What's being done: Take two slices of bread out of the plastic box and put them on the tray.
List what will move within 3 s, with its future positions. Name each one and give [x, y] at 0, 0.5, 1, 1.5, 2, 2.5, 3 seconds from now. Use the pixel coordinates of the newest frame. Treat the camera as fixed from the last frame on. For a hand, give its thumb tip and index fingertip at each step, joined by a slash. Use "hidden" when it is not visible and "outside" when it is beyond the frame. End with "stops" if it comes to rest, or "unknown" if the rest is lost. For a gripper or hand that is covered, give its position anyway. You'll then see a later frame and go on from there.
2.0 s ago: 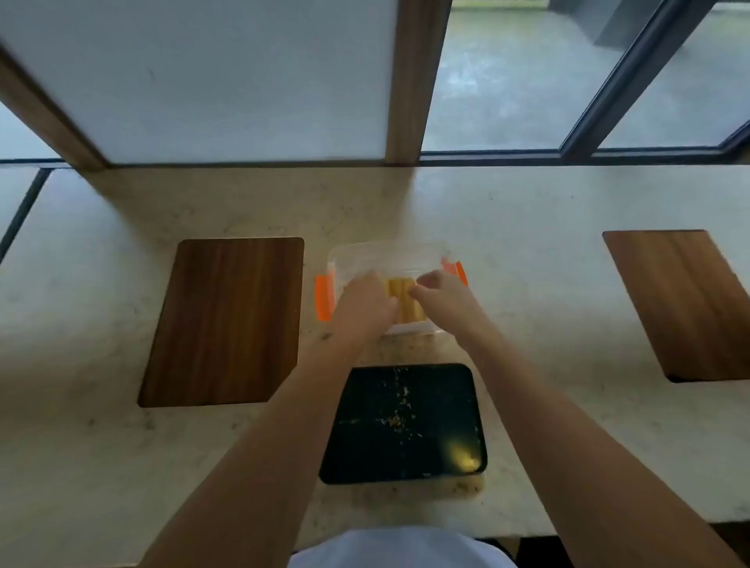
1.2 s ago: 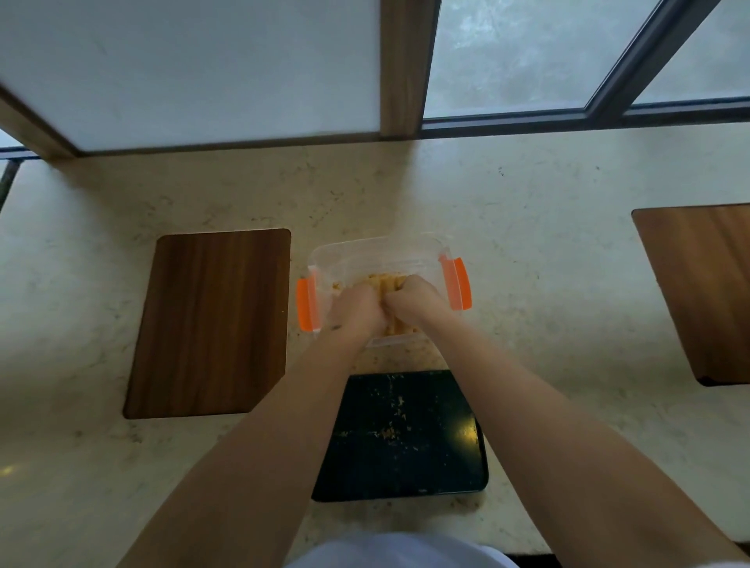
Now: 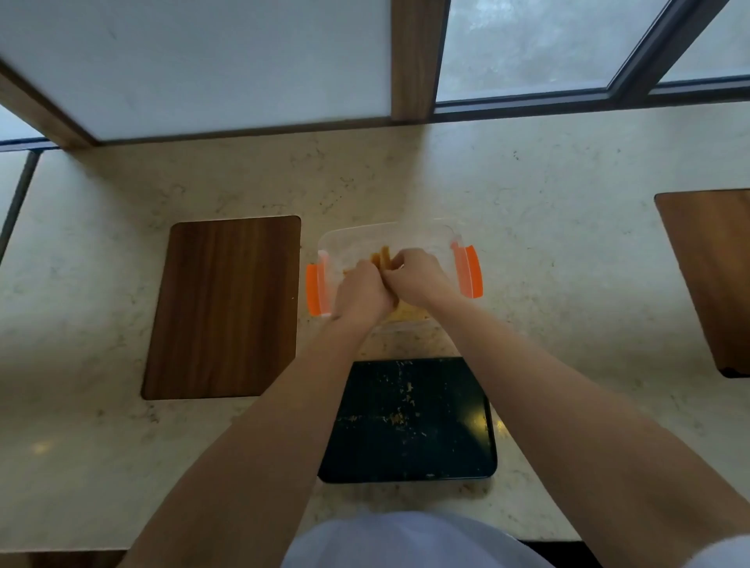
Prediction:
pale bread slice: [387, 262] [419, 316] [383, 412] [353, 393] stops
brown bread heel slice: [376, 262] [337, 338] [311, 450] [283, 459] [286, 453] [295, 453] [344, 456]
left hand: [382, 284]/[377, 283] [317, 340]/[315, 312] [294, 449]/[283, 432] [268, 459]/[256, 439] [270, 454]/[258, 437] [279, 456]/[270, 438] [333, 435]/[336, 412]
right hand: [382, 269]/[388, 279] [436, 311]/[428, 300] [391, 428]/[400, 405] [348, 418]/[353, 404] [358, 425]/[372, 414] [354, 426]/[366, 410] [342, 434]/[344, 419]

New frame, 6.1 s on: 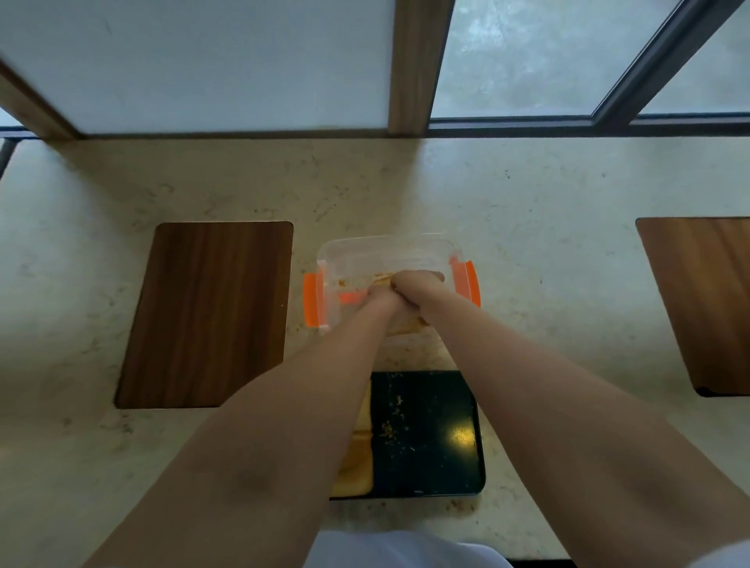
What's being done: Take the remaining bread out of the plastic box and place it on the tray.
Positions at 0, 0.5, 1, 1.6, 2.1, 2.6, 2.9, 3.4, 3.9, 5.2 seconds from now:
pale bread slice: hidden [416, 306] [447, 404] [427, 474] [427, 471] [441, 454] [443, 437] [441, 411] [442, 404] [442, 404]
pale bread slice: hidden [400, 311] [421, 415] [414, 477] [415, 468] [410, 458] [391, 457] [382, 453] [383, 453] [444, 469]

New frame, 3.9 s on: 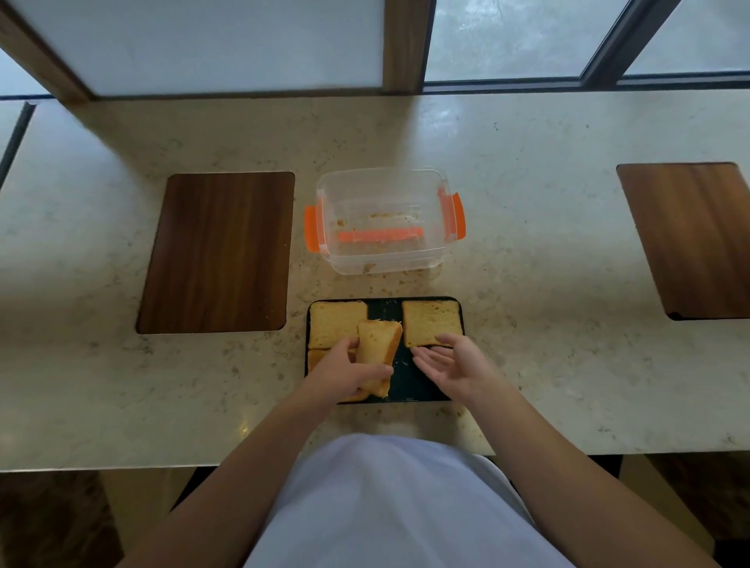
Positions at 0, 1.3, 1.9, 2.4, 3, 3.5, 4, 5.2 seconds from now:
brown bread heel slice: [333, 374] [333, 374] [333, 374] [333, 374] [333, 374] [333, 374] [332, 375] [352, 375]
pale bread slice: [377, 356] [431, 373] stops
left hand: [392, 368]/[359, 338] [419, 369]/[398, 347] [423, 363]/[404, 348] [423, 357]/[406, 342] [320, 329]/[311, 321] [328, 326]/[318, 330] [311, 342]/[308, 332] [329, 348]/[328, 341]
right hand: [429, 341]/[425, 348] [454, 374]/[460, 369] [452, 378]/[459, 364] [453, 365]/[457, 353] [365, 330]/[372, 319] [364, 327]/[379, 330] [373, 343]/[379, 349] [379, 345]/[392, 340]

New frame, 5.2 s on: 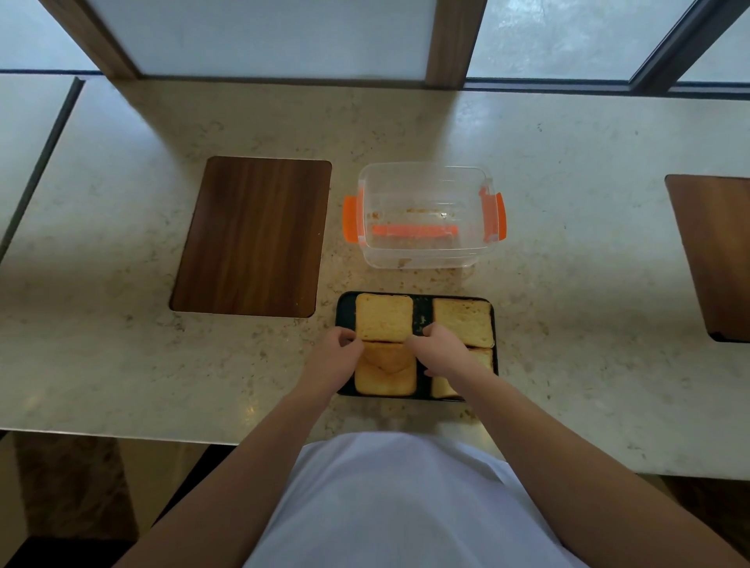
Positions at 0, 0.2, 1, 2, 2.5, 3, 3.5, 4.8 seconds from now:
pale bread slice: [463, 321] [463, 321] [463, 321] [461, 321] [448, 319] stops
left hand: [359, 340]/[357, 333] [367, 329]/[360, 322] [359, 329]/[350, 318] [446, 326]/[432, 312] [430, 317]/[423, 312] [433, 357]/[429, 356] [438, 360]/[431, 355] [434, 333]/[420, 319]
right hand: [409, 341]/[420, 337] [404, 338]/[420, 324] [388, 332]/[398, 328] [471, 329]/[491, 320] [460, 322]/[475, 315] [489, 358]/[493, 351] [481, 369]/[486, 372] [466, 344]/[478, 327]

